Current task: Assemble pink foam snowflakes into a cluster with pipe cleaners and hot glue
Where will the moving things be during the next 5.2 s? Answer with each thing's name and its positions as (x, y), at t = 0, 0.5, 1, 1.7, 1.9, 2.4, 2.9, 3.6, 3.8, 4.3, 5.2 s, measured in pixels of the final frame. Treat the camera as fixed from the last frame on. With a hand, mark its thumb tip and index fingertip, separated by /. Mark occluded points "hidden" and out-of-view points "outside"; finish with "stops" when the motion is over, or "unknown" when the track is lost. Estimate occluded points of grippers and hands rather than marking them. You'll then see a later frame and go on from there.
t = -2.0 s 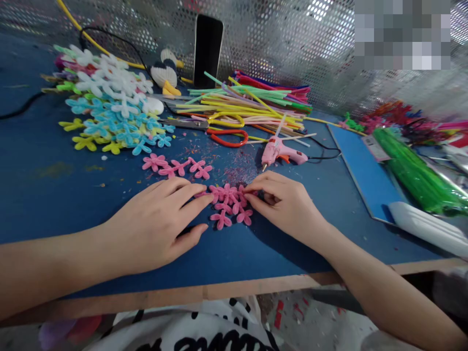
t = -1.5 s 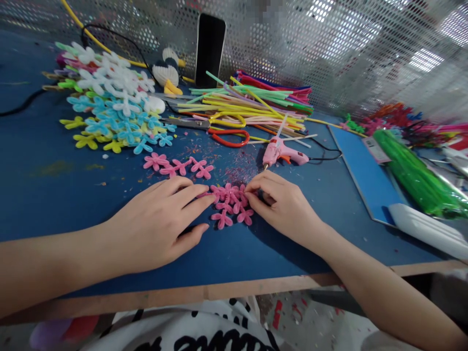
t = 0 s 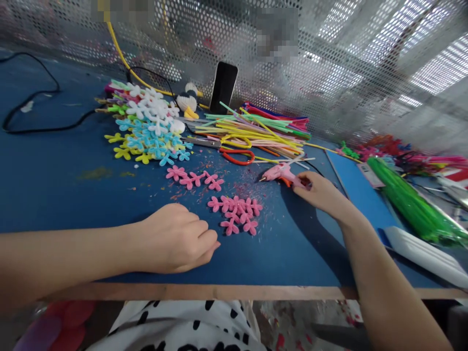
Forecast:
pink hot glue gun: (282, 173) (292, 157) (266, 170) (262, 173) (263, 173) (263, 173) (263, 173) (264, 172) (264, 172) (267, 169) (268, 172)
right hand: (290, 187)/(291, 183) (285, 177)/(293, 174) (262, 183)/(270, 178) (262, 184)/(271, 181) (261, 184)/(271, 181) (264, 183)/(272, 181) (265, 182)/(275, 183) (267, 181)/(275, 182) (267, 181)/(274, 181) (270, 179)/(276, 179) (265, 182)/(279, 182)

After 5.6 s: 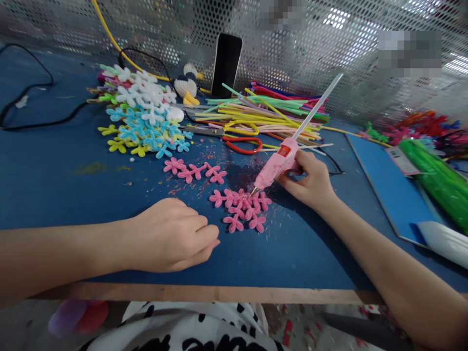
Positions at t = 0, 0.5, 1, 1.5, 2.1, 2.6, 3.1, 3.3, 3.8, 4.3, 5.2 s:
pink pipe-cleaner snowflake branch: (216, 175) (216, 175) (216, 175) (210, 171) (221, 176) (221, 170) (265, 175) (269, 182) (271, 186) (278, 188) (262, 190)
left hand: (215, 239)/(195, 245) (214, 233)/(200, 237) (214, 233)/(202, 237) (215, 235)/(202, 236) (216, 259)/(229, 242) (218, 258)/(231, 237) (219, 260)/(234, 236) (219, 254)/(223, 231) (217, 242)/(215, 232) (214, 241)/(227, 228) (214, 239)/(226, 225)
right hand: (276, 174)/(292, 173) (274, 169)/(287, 163) (288, 163)/(289, 151) (215, 176)/(223, 173) (230, 173)/(224, 163) (224, 171)/(227, 172) (270, 182)/(264, 189) (270, 186)/(267, 193) (271, 192)/(270, 170) (275, 188)/(272, 177) (262, 187)/(257, 180)

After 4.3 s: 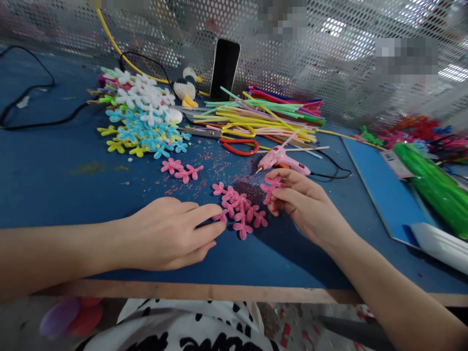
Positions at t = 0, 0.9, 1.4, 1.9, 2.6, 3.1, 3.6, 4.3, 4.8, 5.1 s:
pink pipe-cleaner snowflake branch: (271, 188) (256, 190) (254, 191) stops
right hand: (269, 188)/(267, 178) (257, 187)/(253, 181) (255, 189)/(252, 182) (253, 190)/(250, 184) (250, 191)/(251, 186) (249, 192)/(250, 186) (253, 188)/(250, 186) (255, 185)/(253, 186) (254, 187)/(252, 179) (260, 193)/(252, 189)

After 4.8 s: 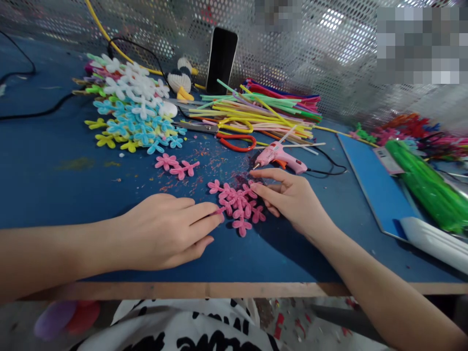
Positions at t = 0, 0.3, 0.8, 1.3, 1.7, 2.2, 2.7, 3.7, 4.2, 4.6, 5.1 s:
pink hot glue gun: (277, 153) (277, 153) (277, 153) (277, 153) (277, 153) (276, 155) (273, 157) (268, 159) (269, 159) (269, 159) (272, 158)
right hand: (252, 184)/(250, 175) (258, 189)/(250, 186) (253, 192)/(247, 188) (252, 191)/(245, 191) (252, 193)/(244, 194) (275, 167)/(284, 165) (270, 170)/(276, 153) (276, 170)/(273, 157) (277, 170)/(272, 157) (279, 170)/(273, 157) (282, 169)/(277, 153)

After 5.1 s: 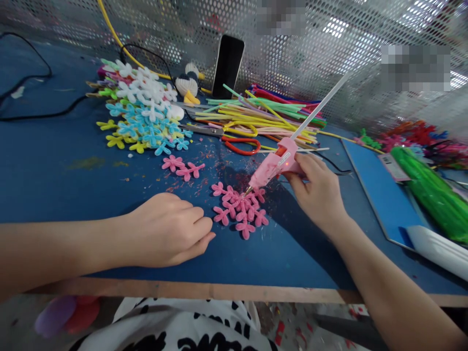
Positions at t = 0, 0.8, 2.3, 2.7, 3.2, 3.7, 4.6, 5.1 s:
pink hot glue gun: (277, 162) (281, 166) (302, 156) stops
pink pipe-cleaner snowflake branch: (190, 171) (190, 171) (244, 165) (246, 168) (254, 169) (245, 178) (240, 180) (239, 181)
left hand: (210, 232)/(191, 237) (210, 232)/(191, 237) (241, 168)/(238, 172) (246, 161)/(244, 160) (249, 162)/(244, 165) (246, 172)/(237, 175) (239, 174)/(232, 179) (235, 176)/(228, 181)
right hand: (286, 173)/(281, 157) (287, 172)/(284, 155) (251, 171)/(248, 180) (244, 179)/(249, 190) (258, 167)/(255, 168) (247, 174)/(246, 171) (247, 178)/(241, 177) (247, 178)/(240, 178)

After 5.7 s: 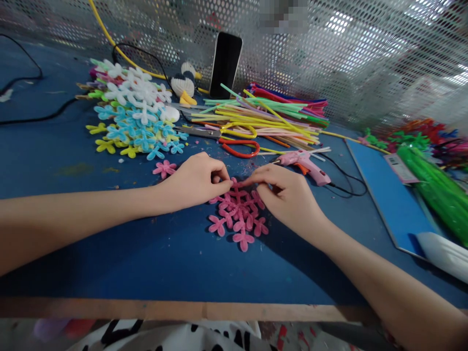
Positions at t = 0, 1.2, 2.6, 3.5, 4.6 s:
pink hot glue gun: (301, 160) (301, 160) (295, 166) (284, 171) (284, 175)
left hand: (229, 182)/(224, 188) (229, 180)/(228, 182) (190, 166)/(190, 171) (189, 175)/(192, 175) (190, 172)/(191, 174)
right hand: (261, 184)/(241, 186) (259, 192)/(238, 200) (290, 177)/(298, 172) (290, 179)/(287, 175) (293, 178)/(291, 182)

